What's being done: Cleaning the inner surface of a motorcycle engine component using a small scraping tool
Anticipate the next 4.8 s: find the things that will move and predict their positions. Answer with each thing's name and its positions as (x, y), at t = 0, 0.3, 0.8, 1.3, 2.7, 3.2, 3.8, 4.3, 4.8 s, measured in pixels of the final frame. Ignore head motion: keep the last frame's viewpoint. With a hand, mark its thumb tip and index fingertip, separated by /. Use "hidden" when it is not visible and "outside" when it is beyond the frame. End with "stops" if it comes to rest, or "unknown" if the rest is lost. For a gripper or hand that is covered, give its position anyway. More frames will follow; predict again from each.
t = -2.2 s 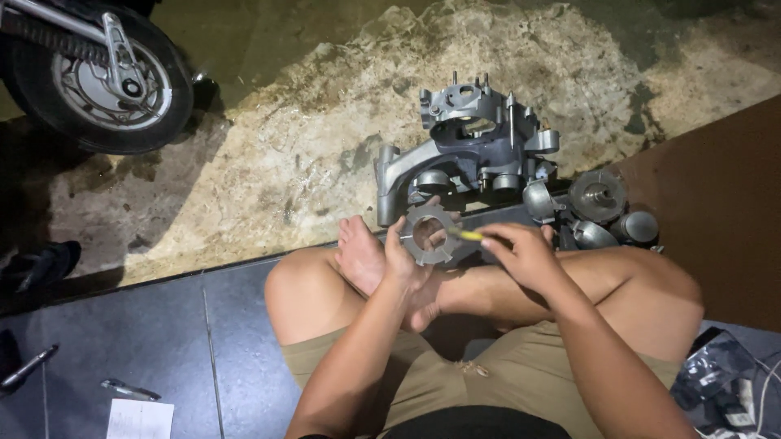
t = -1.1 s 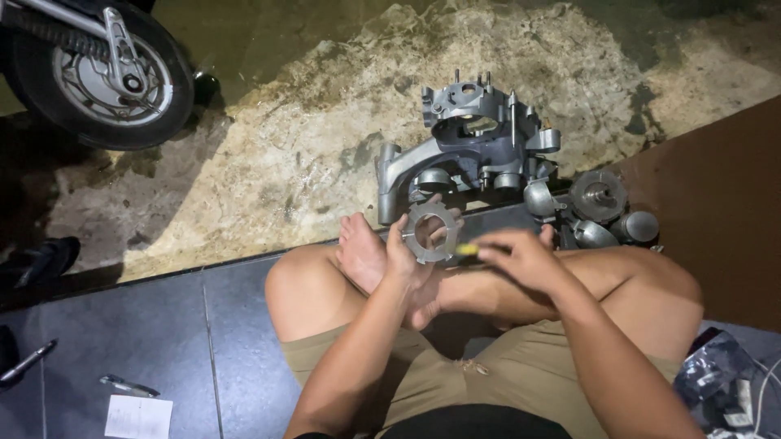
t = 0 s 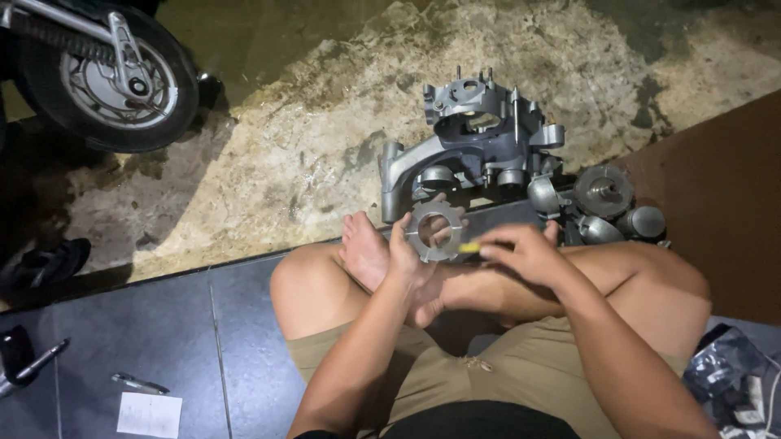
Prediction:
small yellow-handled wire brush: (470, 248) (471, 257) (477, 229) (479, 226) (479, 230) (474, 248) (476, 243) (471, 255) (475, 247)
right hand: (481, 249)/(474, 243) (483, 252)/(477, 246) (486, 240)/(482, 234) (489, 237)/(484, 231) (490, 237)/(485, 231) (489, 246)/(484, 241) stops

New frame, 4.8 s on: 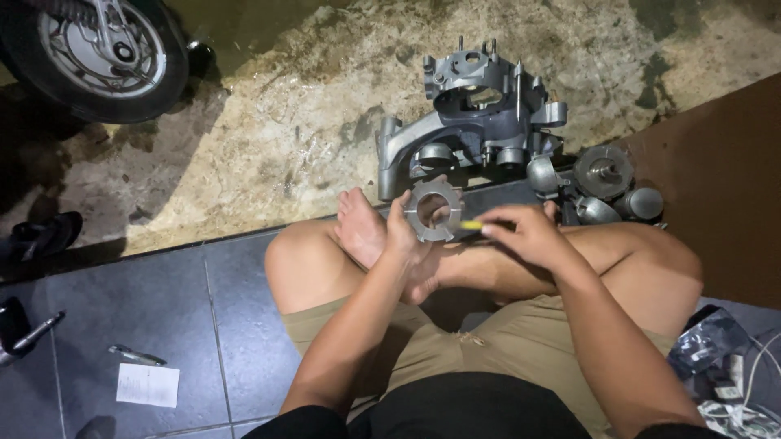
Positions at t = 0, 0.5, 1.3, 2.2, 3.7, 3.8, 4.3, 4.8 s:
small yellow-handled wire brush: (471, 224) (476, 207) (477, 207) (478, 206) (458, 228) (464, 216) (458, 226) (441, 227)
left hand: (405, 185)/(437, 193) (408, 182)/(441, 187) (408, 176)/(442, 183) (408, 187)/(445, 168) (393, 194)/(428, 172) (396, 194)/(427, 171) (392, 185)/(430, 177) (389, 192)/(448, 180)
right hand: (483, 229)/(477, 222) (486, 219)/(481, 212) (487, 216)/(480, 211) (486, 218)/(483, 212) (476, 229)/(468, 225) (478, 224)/(470, 218) (472, 231)/(464, 225) (456, 229)/(450, 223)

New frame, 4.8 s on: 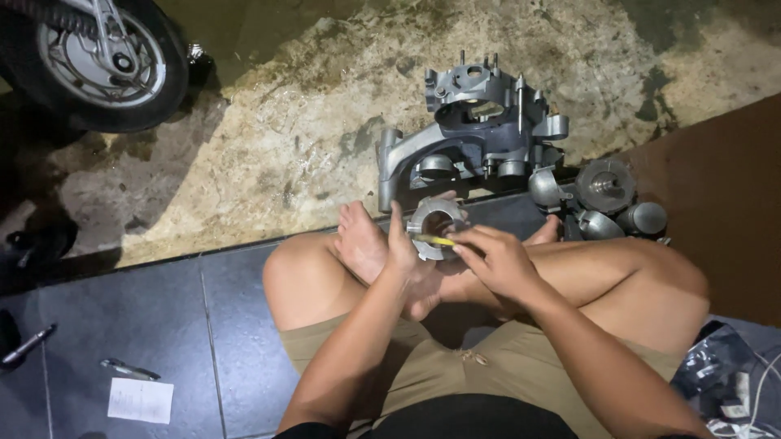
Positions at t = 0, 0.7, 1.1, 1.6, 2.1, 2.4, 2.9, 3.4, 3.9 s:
small yellow-handled wire brush: (442, 241) (444, 221) (451, 210) (452, 209) (454, 209) (448, 213) (454, 213) (454, 209) (455, 216)
left hand: (389, 206)/(449, 194) (396, 197)/(458, 199) (401, 192)/(451, 193) (402, 190)/(456, 196) (410, 177)/(447, 189) (404, 192)/(452, 200) (403, 193)/(446, 203) stops
right hand: (458, 244)/(451, 238) (457, 235)/(452, 225) (454, 228)/(451, 220) (455, 228)/(452, 221) (457, 224)/(453, 219) (450, 229)/(448, 223) (458, 229)/(454, 224) stops

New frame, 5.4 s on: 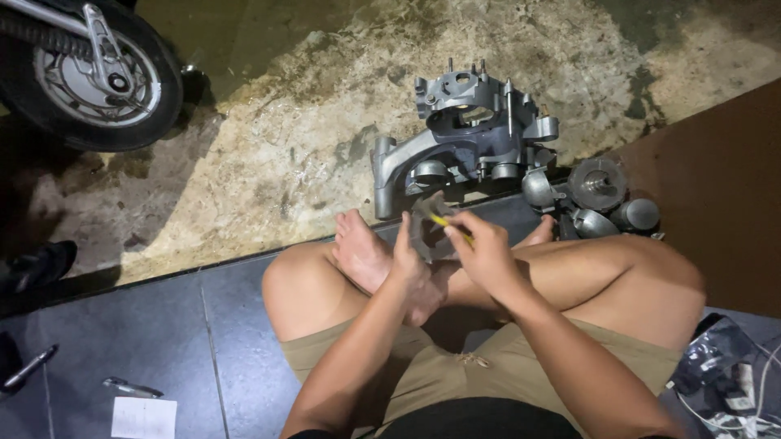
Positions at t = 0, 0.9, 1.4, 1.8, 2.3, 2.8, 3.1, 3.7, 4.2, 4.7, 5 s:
small yellow-handled wire brush: (441, 221) (447, 211) (445, 215) (441, 218) (448, 212) (452, 206) (446, 212) (434, 224) stops

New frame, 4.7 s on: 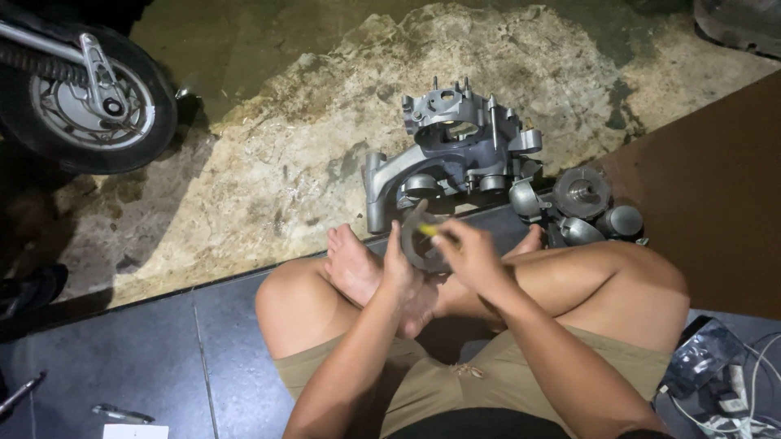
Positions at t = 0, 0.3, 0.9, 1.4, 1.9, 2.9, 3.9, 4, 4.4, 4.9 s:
small yellow-handled wire brush: (428, 229) (426, 234) (440, 220) (442, 219) (443, 218) (435, 228) (438, 230) (446, 223) (441, 225) (431, 235)
right hand: (436, 239)/(433, 233) (436, 239)/(434, 233) (443, 233)/(442, 226) (442, 237)/(437, 230) (443, 236)/(441, 228) (442, 238)/(439, 232) (451, 239)/(447, 231) (453, 238)/(450, 230) (447, 239)/(443, 233) (439, 246)/(437, 243)

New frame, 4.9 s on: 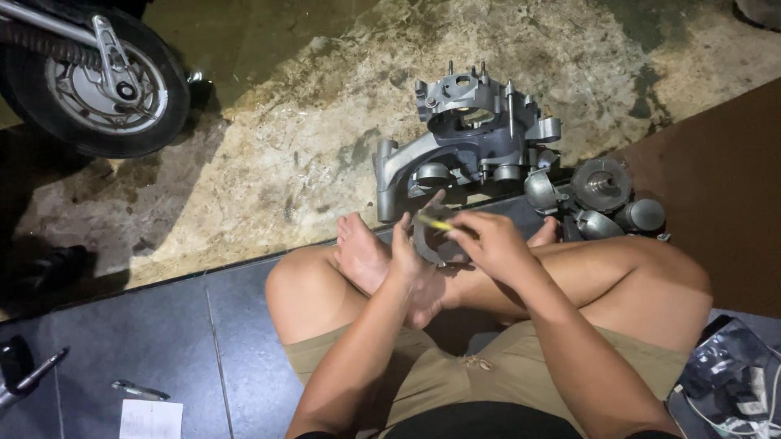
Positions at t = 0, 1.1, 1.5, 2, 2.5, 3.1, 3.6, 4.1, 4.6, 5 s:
toothed metal ring plate: (438, 234) (423, 229) (419, 228) (421, 228) (444, 240) (448, 238) (424, 220) stops
small yellow-handled wire brush: (442, 226) (432, 251) (441, 250) (477, 228) (477, 237) (473, 217) (450, 245) (445, 250) (448, 240) (455, 234)
left hand: (403, 208)/(440, 194) (391, 216)/(419, 199) (389, 222)/(419, 189) (397, 225)/(409, 196) (431, 235)/(438, 230) (437, 236)/(438, 241) (407, 221)/(421, 203) (405, 222)/(423, 205) (401, 223)/(413, 208) (398, 220)/(414, 206)
right hand: (450, 238)/(448, 234) (444, 256)/(439, 250) (452, 252)/(447, 248) (459, 239)/(460, 230) (462, 250)/(481, 254) (483, 225)/(480, 219) (467, 248)/(459, 240) (465, 255)/(457, 248) (465, 250)/(458, 243) (469, 245)/(461, 238)

